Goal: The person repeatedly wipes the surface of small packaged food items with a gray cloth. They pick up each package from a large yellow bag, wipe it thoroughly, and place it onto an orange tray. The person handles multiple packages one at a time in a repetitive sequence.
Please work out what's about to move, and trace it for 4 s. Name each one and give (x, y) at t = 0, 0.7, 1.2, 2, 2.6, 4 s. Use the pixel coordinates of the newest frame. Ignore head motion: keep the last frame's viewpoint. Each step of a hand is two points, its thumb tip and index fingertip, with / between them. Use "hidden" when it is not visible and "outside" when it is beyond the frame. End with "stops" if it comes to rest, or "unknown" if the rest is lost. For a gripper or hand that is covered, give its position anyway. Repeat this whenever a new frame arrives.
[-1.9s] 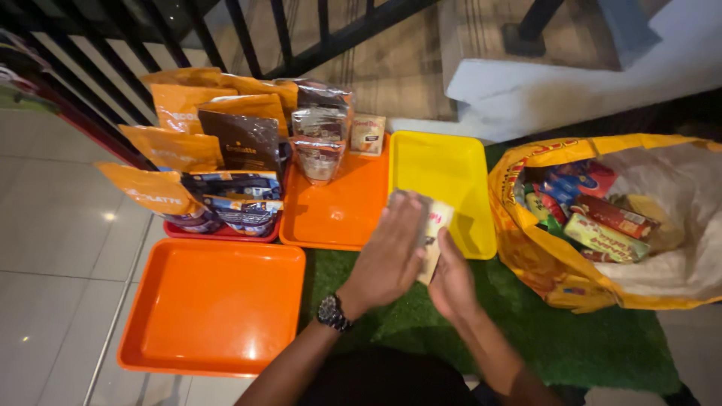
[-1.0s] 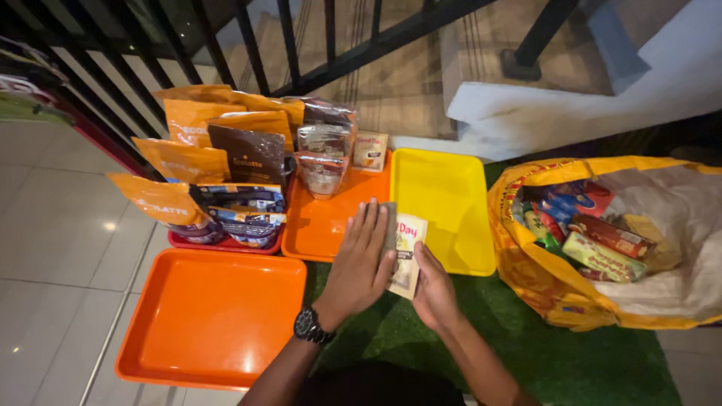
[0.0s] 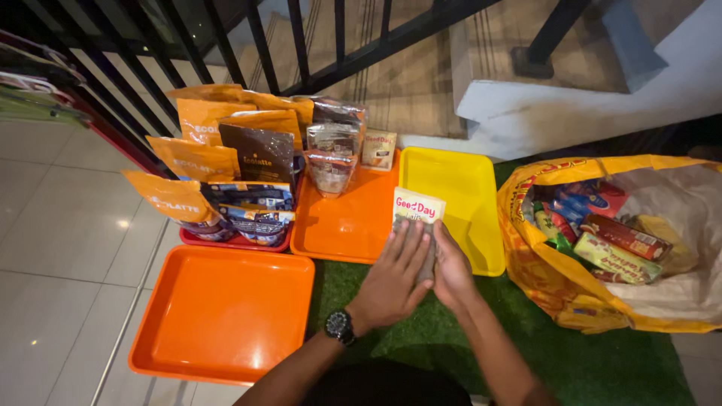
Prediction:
cream Good Day coffee sachet: (416, 223) (422, 237) (440, 225) (451, 227) (436, 239) (448, 236)
gray cloth: (420, 248) (391, 220) (434, 250) (420, 252) (416, 234) (419, 255)
left hand: (430, 278)/(422, 229) (420, 250)/(407, 209) (445, 272)/(427, 223) (444, 285)/(418, 228) (429, 260)/(410, 205) (425, 259)/(429, 235)
right hand: (440, 222)/(416, 216) (437, 243)/(412, 223) (463, 243)/(428, 226) (464, 242)/(443, 227) (456, 249)/(428, 233) (451, 246)/(443, 232)

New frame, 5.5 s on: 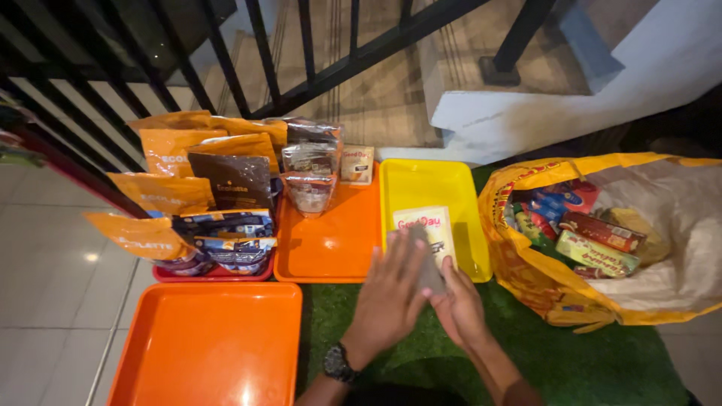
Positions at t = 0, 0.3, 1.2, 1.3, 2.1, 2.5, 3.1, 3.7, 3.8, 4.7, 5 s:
cream Good Day coffee sachet: (426, 238) (421, 245) (432, 262) (426, 249) (427, 246) (435, 255) (418, 239) (429, 251) (420, 230) (419, 251) (419, 245)
gray cloth: (422, 262) (422, 272) (418, 260) (429, 267) (428, 269) (424, 256) (423, 252) (415, 238) (414, 236) (408, 259) (420, 266)
left hand: (426, 289)/(417, 243) (428, 294)/(426, 251) (421, 280)/(425, 241) (430, 284)/(439, 246) (420, 287)/(427, 243) (428, 276)/(428, 232) (425, 277)/(432, 237) (422, 258)/(418, 214) (432, 272)/(432, 227) (413, 269)/(407, 225) (418, 270)/(416, 226)
right hand: (450, 261)/(424, 249) (452, 272)/(427, 258) (457, 273)/(431, 258) (457, 268)/(433, 250) (452, 271)/(426, 257) (456, 267)/(427, 254) (444, 272)/(428, 250) (444, 267)/(417, 249) (448, 269)/(425, 249) (427, 272)/(409, 250) (431, 272)/(419, 248)

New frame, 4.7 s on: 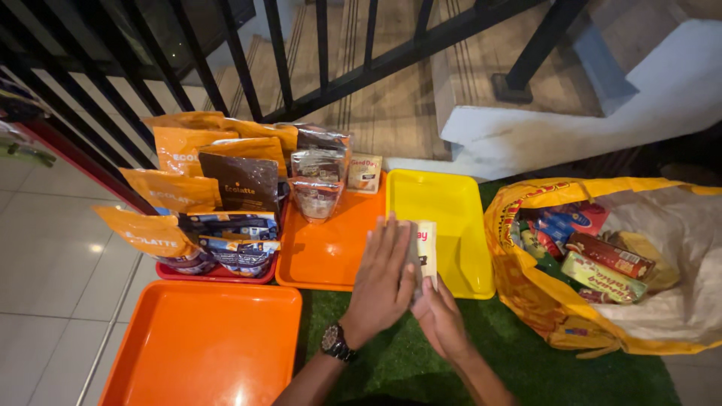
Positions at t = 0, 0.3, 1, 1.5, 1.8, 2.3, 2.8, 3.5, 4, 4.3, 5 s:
cream Good Day coffee sachet: (422, 255) (422, 249) (423, 251) (418, 258) (414, 247) (421, 256) (425, 259) (425, 253) (408, 248) (400, 240) (403, 250)
gray cloth: (411, 262) (423, 269) (422, 273) (419, 277) (417, 271) (405, 252) (415, 261) (424, 266) (420, 283) (440, 268) (445, 270)
left hand: (415, 272)/(411, 228) (421, 273)/(420, 229) (420, 271)/(428, 232) (417, 266)/(419, 232) (419, 271)/(418, 244) (421, 268)/(409, 228) (421, 274)/(417, 233) (417, 274)/(420, 233) (400, 267)/(398, 236) (404, 276)/(402, 249) (394, 267)/(397, 257)
right hand: (429, 276)/(412, 254) (433, 276)/(422, 252) (421, 281)/(416, 254) (415, 292)/(414, 264) (431, 276)/(405, 269) (439, 279)/(418, 264) (438, 276)/(414, 264) (422, 284)/(420, 258) (417, 284)/(417, 269) (440, 271)/(436, 256) (444, 271)/(442, 256)

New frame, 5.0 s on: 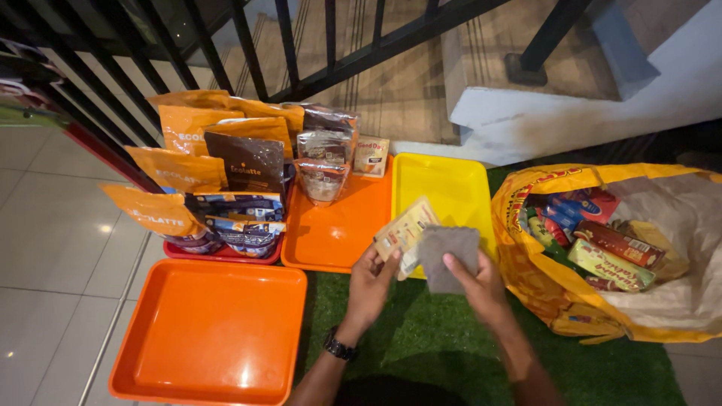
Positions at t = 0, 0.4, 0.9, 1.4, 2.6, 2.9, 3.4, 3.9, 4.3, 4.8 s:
cream Good Day coffee sachet: (407, 237) (415, 249) (400, 254) (399, 230) (402, 238) (414, 253) (406, 245) (412, 264) (401, 279) (395, 307)
gray cloth: (449, 258) (437, 259) (407, 249) (397, 239) (401, 242) (422, 247) (408, 251) (414, 271) (422, 299) (420, 325)
left hand: (398, 254)/(401, 244) (401, 257)/(415, 249) (398, 262)/(407, 247) (400, 260)/(397, 234) (401, 252)/(400, 224) (417, 269)/(407, 236) (414, 272)/(406, 235) (414, 292)/(399, 256) (400, 296)/(398, 273) (379, 328)/(397, 305)
right hand: (448, 259)/(446, 244) (432, 251)/(440, 234) (413, 264)/(413, 230) (401, 258)/(403, 223) (398, 271)/(407, 236) (432, 259)/(428, 230) (417, 269)/(418, 235) (412, 293)/(417, 258) (429, 311)/(432, 282) (418, 327)/(417, 300)

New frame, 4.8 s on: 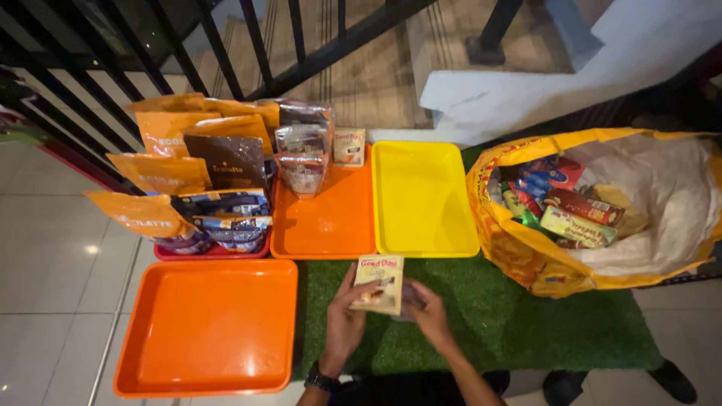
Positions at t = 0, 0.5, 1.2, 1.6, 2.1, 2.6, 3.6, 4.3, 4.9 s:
cream Good Day coffee sachet: (378, 284) (408, 295) (426, 307) (416, 303) (371, 308) (372, 312) (367, 277) (366, 197) (368, 157)
left hand: (365, 305)/(380, 282) (398, 309)/(381, 267) (427, 319)/(423, 305) (412, 309)/(402, 301) (361, 297)/(362, 310) (361, 316)/(362, 305) (358, 269)/(357, 259) (352, 188)/(350, 187) (335, 189)/(334, 185)
right hand: (403, 302)/(401, 278) (417, 295)/(413, 277) (432, 310)/(423, 298) (432, 292)/(425, 283) (389, 293)/(382, 294) (393, 304)/(388, 303) (384, 288)/(379, 284) (384, 202)/(381, 200) (385, 157)/(381, 157)

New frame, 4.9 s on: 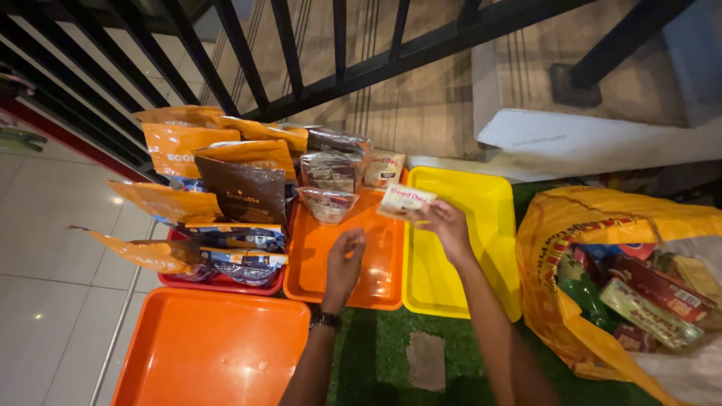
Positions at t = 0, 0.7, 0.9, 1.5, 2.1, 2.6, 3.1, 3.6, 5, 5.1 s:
cream Good Day coffee sachet: (406, 203) (381, 175) (382, 176) (381, 175) (380, 172) (382, 170) (382, 170) (382, 170) (377, 175) (377, 176)
left hand: (364, 241)/(362, 233) (379, 267)/(367, 236) (376, 272)/(368, 236) (376, 271)/(368, 236) (375, 268)/(368, 233) (374, 268)/(367, 232) (374, 249)/(371, 231) (386, 208)/(384, 191) (388, 200)/(373, 183) (388, 198)/(381, 181)
right hand: (427, 207)/(421, 204) (391, 181)/(390, 180) (392, 178)/(392, 179) (396, 175)/(397, 175) (397, 175)/(398, 173) (388, 189)/(393, 185) (383, 184)/(382, 182) (391, 181)/(387, 183) (386, 177)/(390, 147) (385, 176)/(389, 147)

